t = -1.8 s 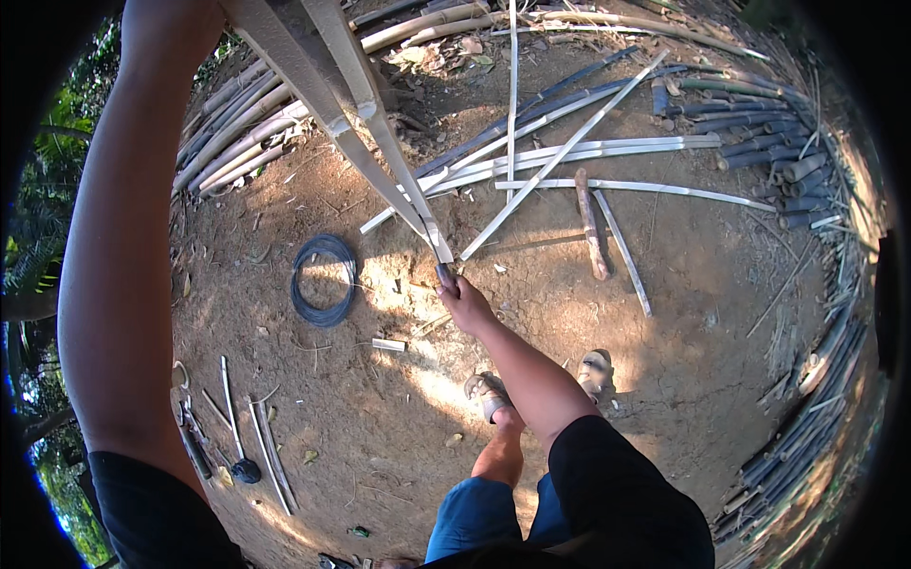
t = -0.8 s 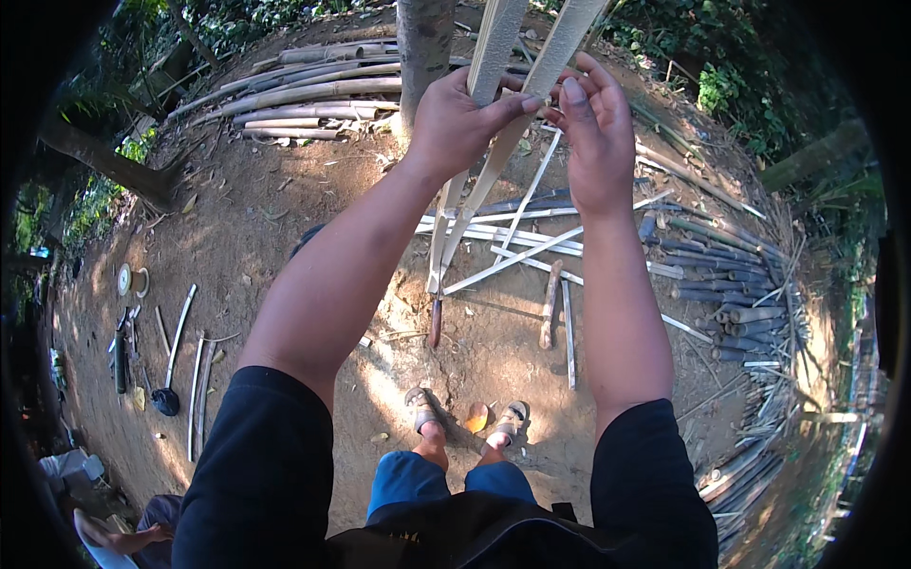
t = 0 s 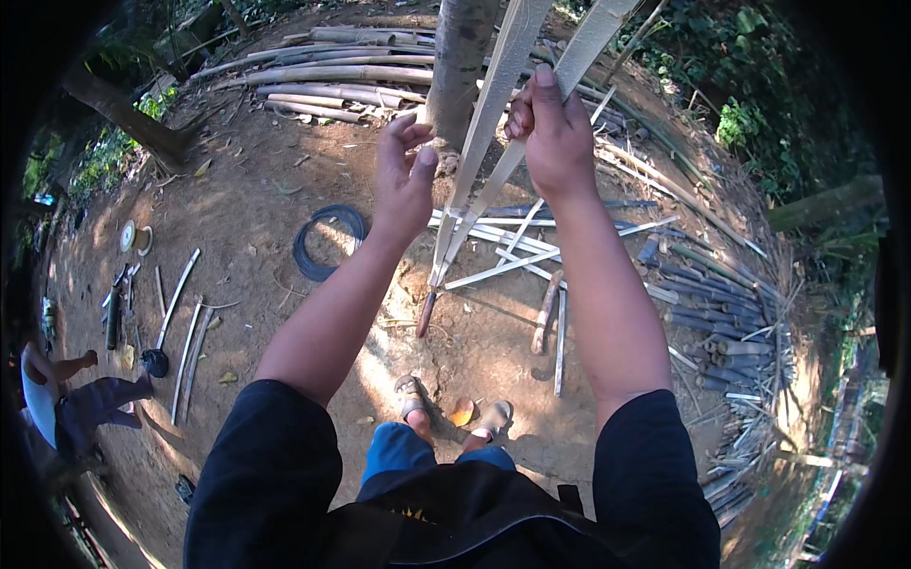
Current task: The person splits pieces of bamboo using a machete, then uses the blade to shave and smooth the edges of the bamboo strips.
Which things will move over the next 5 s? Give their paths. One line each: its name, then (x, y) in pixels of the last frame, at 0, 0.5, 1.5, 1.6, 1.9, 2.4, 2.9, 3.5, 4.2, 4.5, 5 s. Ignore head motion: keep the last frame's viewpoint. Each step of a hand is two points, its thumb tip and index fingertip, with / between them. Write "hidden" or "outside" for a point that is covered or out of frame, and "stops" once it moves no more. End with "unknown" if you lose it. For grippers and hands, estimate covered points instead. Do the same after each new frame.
machete with brown handle: (430, 299) (430, 299) (415, 249) (425, 245) (427, 245) (432, 255) (430, 259) (434, 263) (461, 288) (472, 289) (481, 289)
wooden club: (545, 312) (545, 312) (542, 306) (548, 307) (583, 256) (481, 267) (630, 322) (560, 286) (545, 314) stops
long dark-skinned bamboo strip: (477, 142) (471, 214) (455, 273) (455, 273) (451, 255) (452, 241) (454, 242) (462, 232) (481, 235) (495, 241) (509, 248)
long pale bamboo strip: (515, 147) (487, 217) (459, 271) (459, 271) (458, 243) (467, 216) (473, 198) (486, 173) (496, 203) (510, 206) (522, 209)
left hand: (436, 157)/(412, 127) (421, 294)/(415, 288) (394, 281)/(384, 277) (399, 277)/(388, 272) (404, 273)/(395, 266) (410, 275)/(407, 267) (408, 281)/(407, 273) (420, 285)/(415, 276) (493, 242)/(470, 205) (510, 236)/(502, 224) (531, 242)/(519, 231)
right hand: (544, 67)/(519, 93) (551, 96)/(530, 70) (530, 331)/(543, 324) (531, 329)/(535, 326) (569, 280)/(578, 267) (491, 307)/(493, 287) (620, 261)/(634, 257) (540, 314)/(553, 303) (455, 301)/(456, 301) (470, 311)/(472, 308) (484, 307)/(488, 303)

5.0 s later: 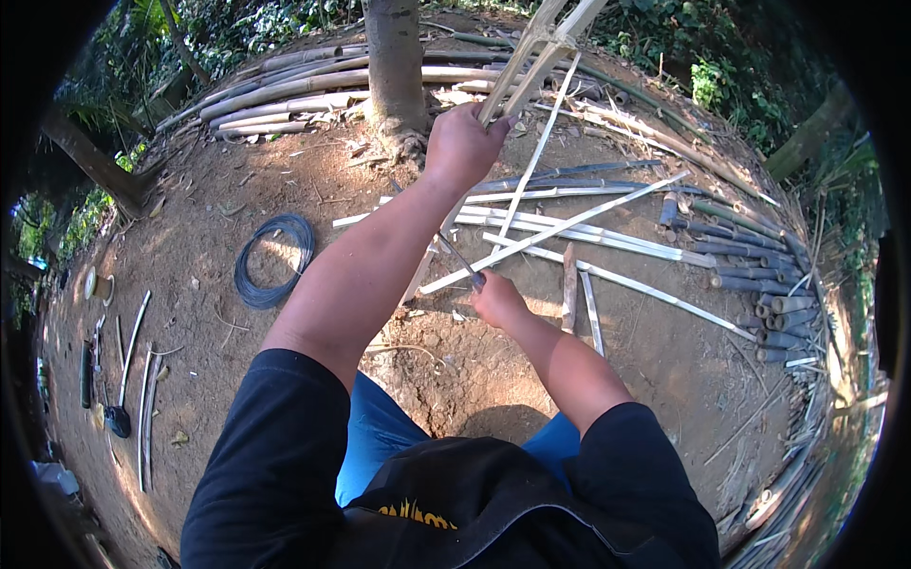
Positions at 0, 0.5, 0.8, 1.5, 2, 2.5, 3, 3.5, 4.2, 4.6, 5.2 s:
machete with brown handle: (464, 265) (450, 268) (421, 283) (463, 276) (497, 344) (551, 366) (668, 346) hidden hidden hidden hidden
long dark-skinned bamboo strip: (477, 131) (438, 125) (412, 133) (438, 130) (401, 117) (248, 45) hidden hidden hidden hidden hidden
long pale bamboo strip: (498, 129) (455, 124) (434, 126) (599, 293) stops
left hand: (514, 121)/(492, 119) (472, 111)/(459, 114) (452, 112)/(439, 119) (478, 102)/(463, 107) (394, 86)/(382, 116) (260, 102)/(275, 106) unknown
right hand: (474, 291)/(480, 286) (450, 296)/(455, 292) (416, 314)/(420, 316) (479, 305)/(481, 299) (480, 371)/(482, 381) (531, 401)/(539, 411) (648, 445)/(655, 443) unknown

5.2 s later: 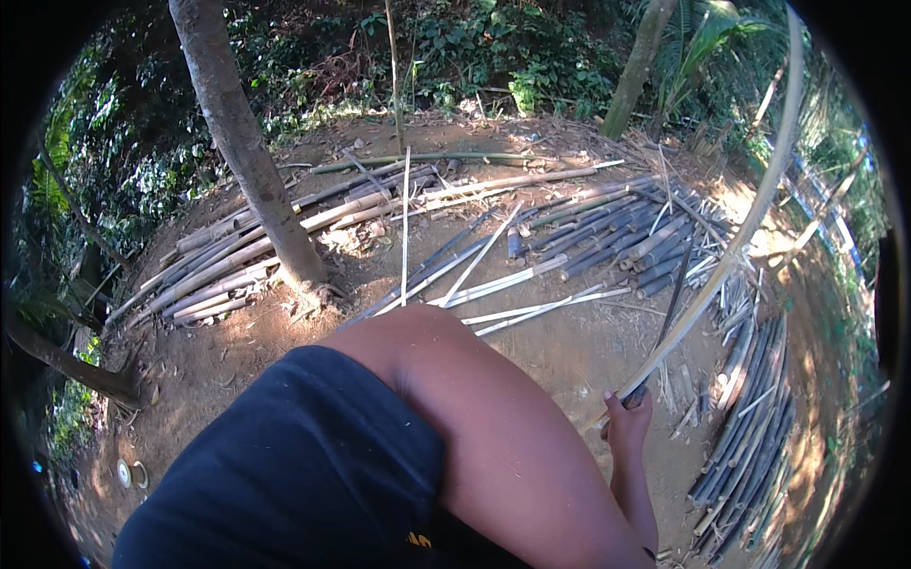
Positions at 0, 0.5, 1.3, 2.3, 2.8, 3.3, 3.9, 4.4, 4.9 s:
machete with brown handle: (668, 324) (618, 277) (338, 345) (470, 389) (501, 426) (441, 423) (565, 444) (536, 437) (465, 466)
long dark-skinned bamboo strip: (690, 313) (643, 282) (316, 398) (249, 422) (214, 433) (183, 488) outside outside outside
left hand: outside (616, 533)/(600, 533) (51, 399)/(62, 302) unknown
right hand: (608, 390)/(626, 391) (585, 347)/(601, 345) (387, 411)/(397, 383) (487, 442)/(498, 430) (500, 460)/(514, 456) (475, 458)/(484, 445) (580, 471)/(590, 464) (548, 453)/(558, 453) (503, 489)/(505, 483)

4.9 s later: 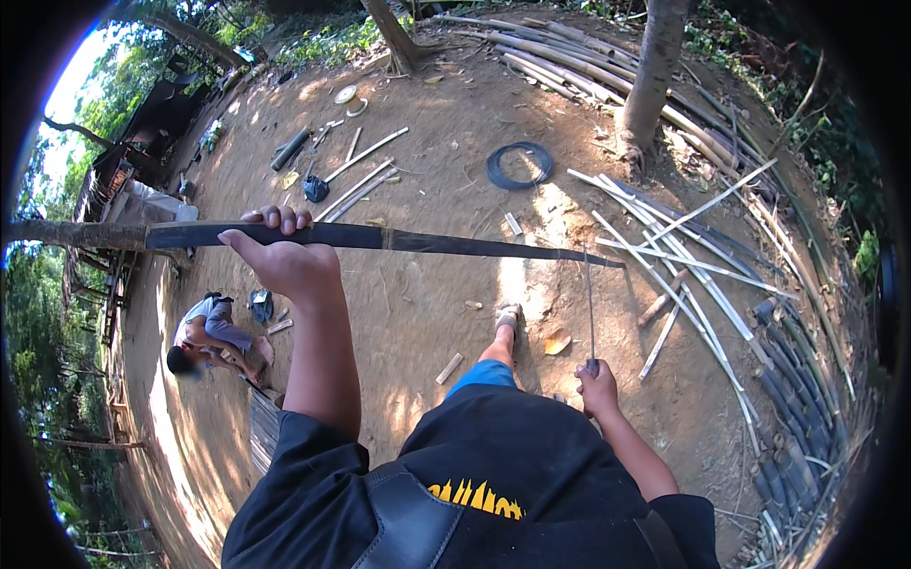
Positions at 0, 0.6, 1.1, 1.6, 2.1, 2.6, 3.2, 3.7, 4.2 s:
machete with brown handle: (591, 319) (608, 388) (591, 335) (565, 289) (580, 278) (570, 288) (565, 295) (605, 298) (593, 290)
long dark-skinned bamboo strip: (387, 239) (401, 259) (408, 285) (455, 311) (431, 343) (437, 355) (436, 360) (437, 347) hidden
left hand: (220, 238)/(257, 218) (214, 279)/(253, 248) (202, 308)/(234, 292) (190, 316)/(206, 332) (183, 316)/(192, 327) (185, 334)/(194, 339) (187, 343)/(195, 342) (173, 347)/(183, 345) unknown
right hand: (580, 367)/(585, 368) (591, 404)/(593, 413) (575, 376)/(582, 381) (572, 326)/(578, 324) (587, 312)/(589, 310) (581, 320)/(584, 317) (582, 324)/(586, 321) (594, 328)/(598, 330) (573, 319)/(576, 324)

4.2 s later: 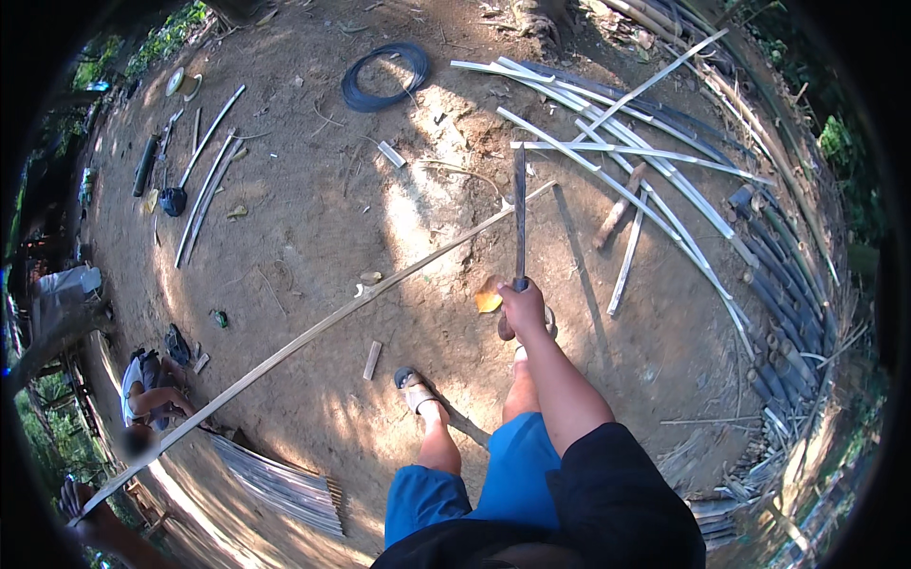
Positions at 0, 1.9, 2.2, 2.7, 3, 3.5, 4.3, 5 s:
machete with brown handle: (520, 235) (183, 325) (161, 386) (215, 318) hidden hidden (476, 110) hidden
long dark-skinned bamboo strip: hidden (120, 470) (117, 501) hidden hidden hidden hidden hidden
right hand: (500, 287)/(506, 291) (321, 442)/(325, 393) (286, 469)/(297, 442) (228, 349)/(259, 326) (204, 261)/(277, 219) (229, 195)/(322, 160) (333, 58)/(428, 74) (186, 326)/(254, 301)

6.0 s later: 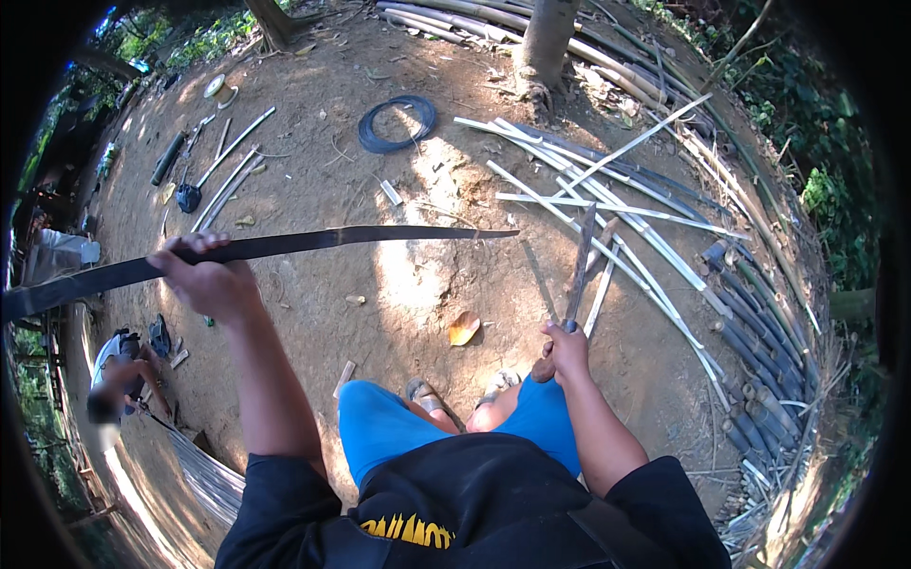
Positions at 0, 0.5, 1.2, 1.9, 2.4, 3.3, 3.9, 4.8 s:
machete with brown handle: (578, 279) (482, 259) (396, 271) (394, 278) (428, 266) (471, 279) (468, 284) (452, 285)
long dark-skinned bamboo strip: (270, 245) (290, 268) (344, 300) (351, 314) (349, 311) (322, 302) (333, 279) (269, 289)
left hand: (149, 261)/(180, 241) (120, 325)/(140, 310) (191, 385)/(213, 365) (205, 412)/(235, 396) (205, 401)/(225, 383) (183, 415)/(202, 393) (249, 343)/(259, 300) (196, 355)/(182, 318)
right hand: (548, 322)/(554, 326) (473, 304)/(480, 305) (432, 328)/(442, 320) (428, 337)/(438, 329) (434, 336)/(445, 332) (462, 334)/(471, 335) (464, 339)/(473, 338) (455, 339)/(463, 338)

